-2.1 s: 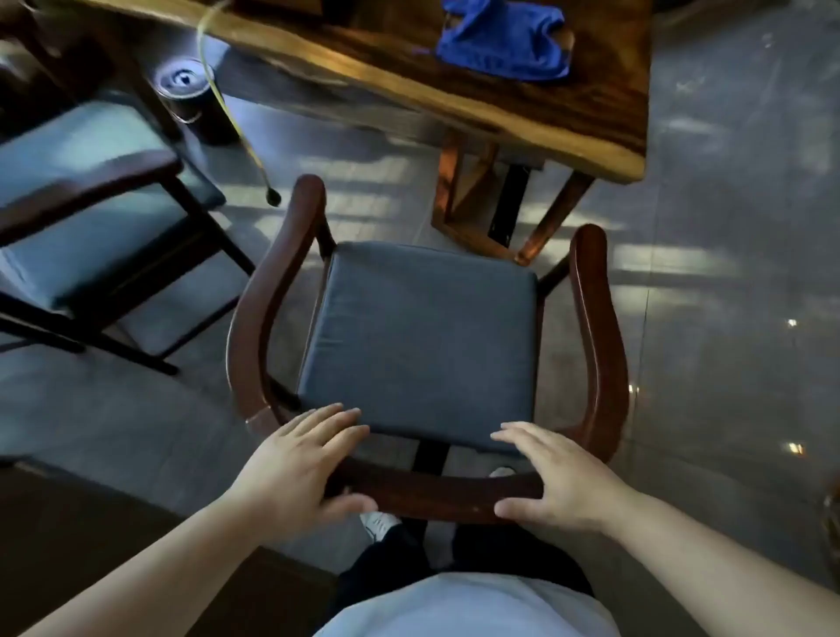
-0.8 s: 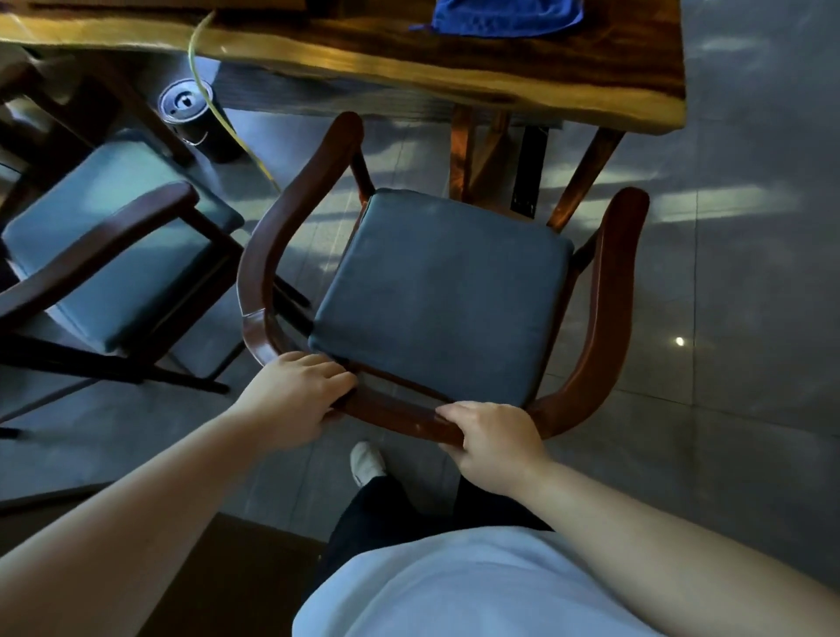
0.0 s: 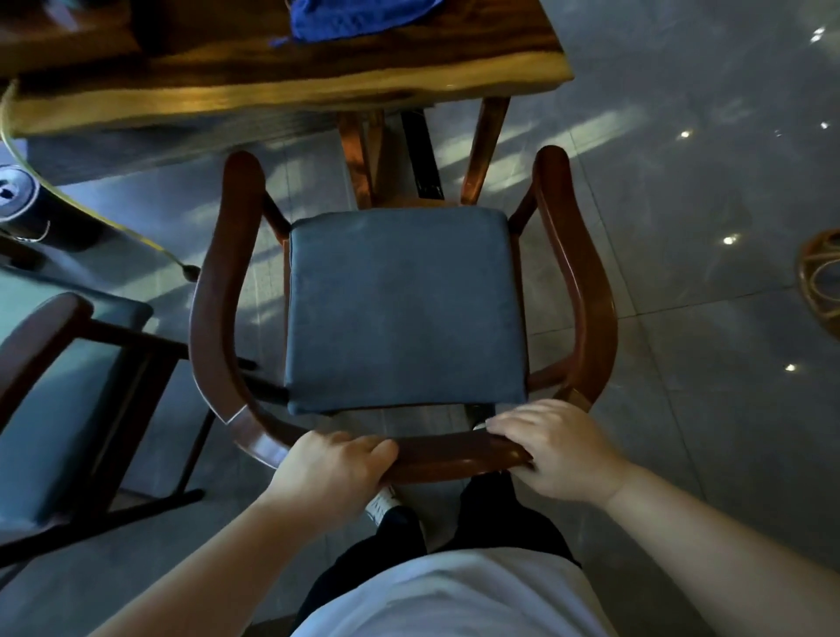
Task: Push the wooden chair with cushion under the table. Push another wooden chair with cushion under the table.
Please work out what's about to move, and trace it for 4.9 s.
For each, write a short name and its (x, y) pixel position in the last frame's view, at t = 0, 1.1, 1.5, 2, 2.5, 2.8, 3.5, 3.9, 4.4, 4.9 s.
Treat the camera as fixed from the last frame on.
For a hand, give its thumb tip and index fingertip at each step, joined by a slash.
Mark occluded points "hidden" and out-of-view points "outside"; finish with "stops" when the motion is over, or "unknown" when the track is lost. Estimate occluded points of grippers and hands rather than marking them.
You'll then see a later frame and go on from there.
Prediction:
wooden armchair with blue cushion: (404, 310) (444, 271) (440, 268) (405, 252) (413, 250) (425, 249) (159, 286) stops
left hand: (378, 475)/(373, 468) (456, 417)/(453, 386) (432, 396)/(418, 392) (348, 372)/(343, 351) (431, 377)/(420, 361) (481, 347)/(460, 343) (394, 412)/(349, 362) (109, 523)/(52, 486) outside outside
right hand: (507, 463)/(488, 430) (615, 351)/(578, 342) (565, 367)/(552, 356) (478, 355)/(470, 340) (567, 325)/(563, 312) (593, 307)/(587, 297) (471, 383)/(412, 313) (226, 433)/(146, 374) outside outside

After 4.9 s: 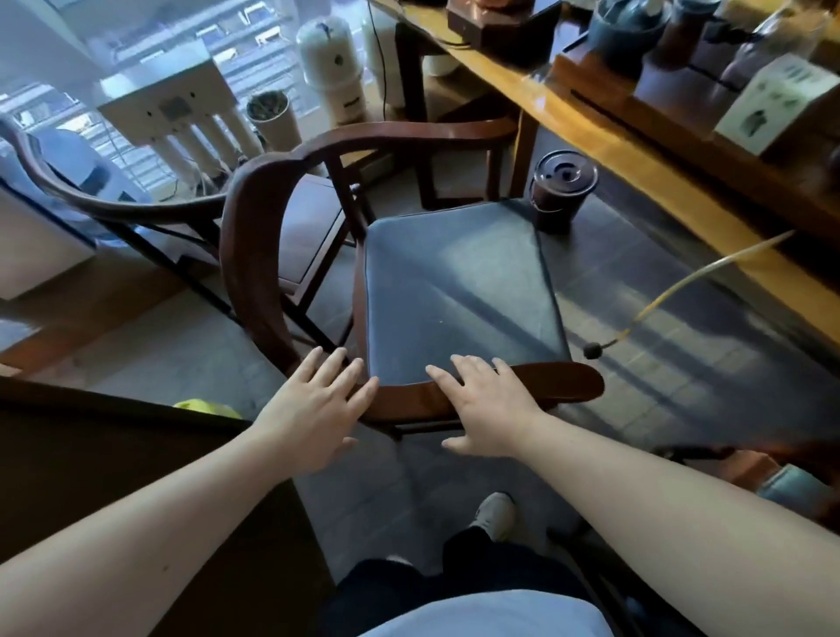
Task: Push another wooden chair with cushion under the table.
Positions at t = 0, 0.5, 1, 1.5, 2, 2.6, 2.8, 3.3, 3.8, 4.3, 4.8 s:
wooden armchair with blue cushion: (459, 296) (459, 296) (455, 296) (484, 305) (510, 322) (505, 313) (501, 314) (517, 315) (535, 324) (536, 329) (570, 344)
left hand: (361, 434)/(377, 368) (305, 383)/(340, 329) (278, 337)/(280, 336) (344, 384)/(351, 383) (379, 441)/(401, 421) (309, 322)/(353, 293) (308, 302)/(340, 287) (333, 323)/(339, 306) (376, 362)/(390, 343) (379, 354)/(390, 342) (428, 378)/(434, 361)
right hand: (439, 439)/(431, 359) (354, 415)/(375, 341) (332, 414)/(351, 392) (421, 459)/(436, 441) (466, 498)/(481, 458) (329, 386)/(364, 343) (334, 379)/(358, 349) (374, 396)/(396, 369) (424, 447)/(456, 403) (431, 447)/(449, 447) (491, 474)/(511, 469)

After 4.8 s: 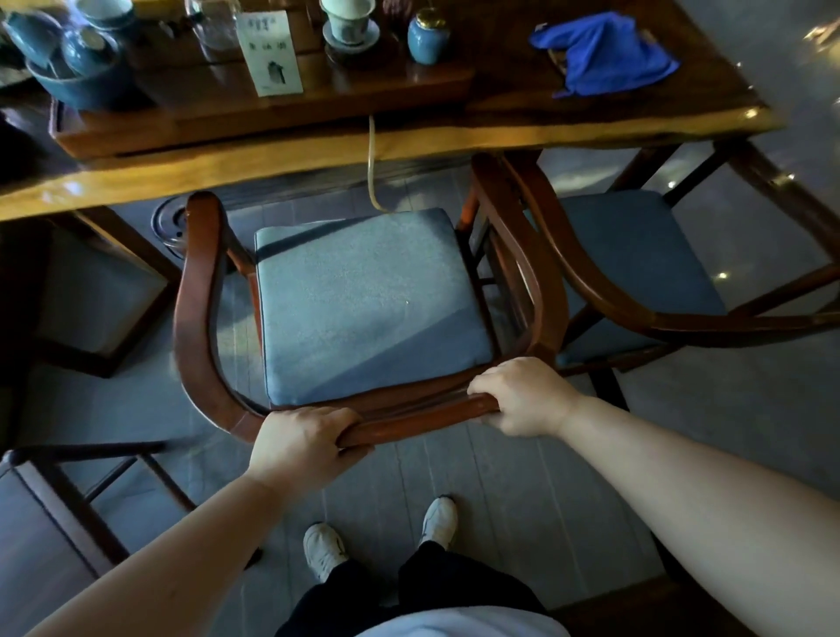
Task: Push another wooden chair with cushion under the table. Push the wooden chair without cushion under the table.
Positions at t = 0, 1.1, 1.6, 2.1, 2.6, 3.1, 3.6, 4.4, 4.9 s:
wooden armchair with blue cushion: (370, 306) (273, 320) stops
wooden chair without cushion: (33, 545) (33, 545) (33, 545) (33, 545) outside outside outside outside outside
left hand: (369, 445)/(351, 433) (268, 500)/(235, 428) outside outside outside outside outside outside outside
right hand: (474, 420)/(472, 401) (359, 455)/(301, 379) (55, 564)/outside outside outside outside outside outside outside

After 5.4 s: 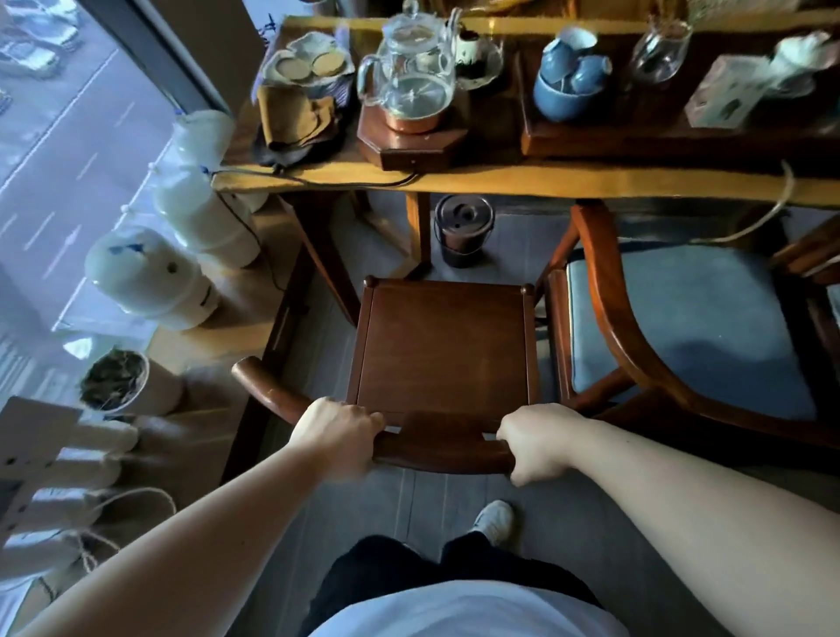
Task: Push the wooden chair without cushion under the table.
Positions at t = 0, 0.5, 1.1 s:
wooden chair without cushion: (446, 352) (429, 318) (430, 310)
left hand: (377, 446)/(380, 430) (349, 379)/(355, 371) (354, 363)/(359, 353)
right hand: (515, 478)/(520, 464) (477, 427)/(482, 416) (480, 403)/(481, 389)

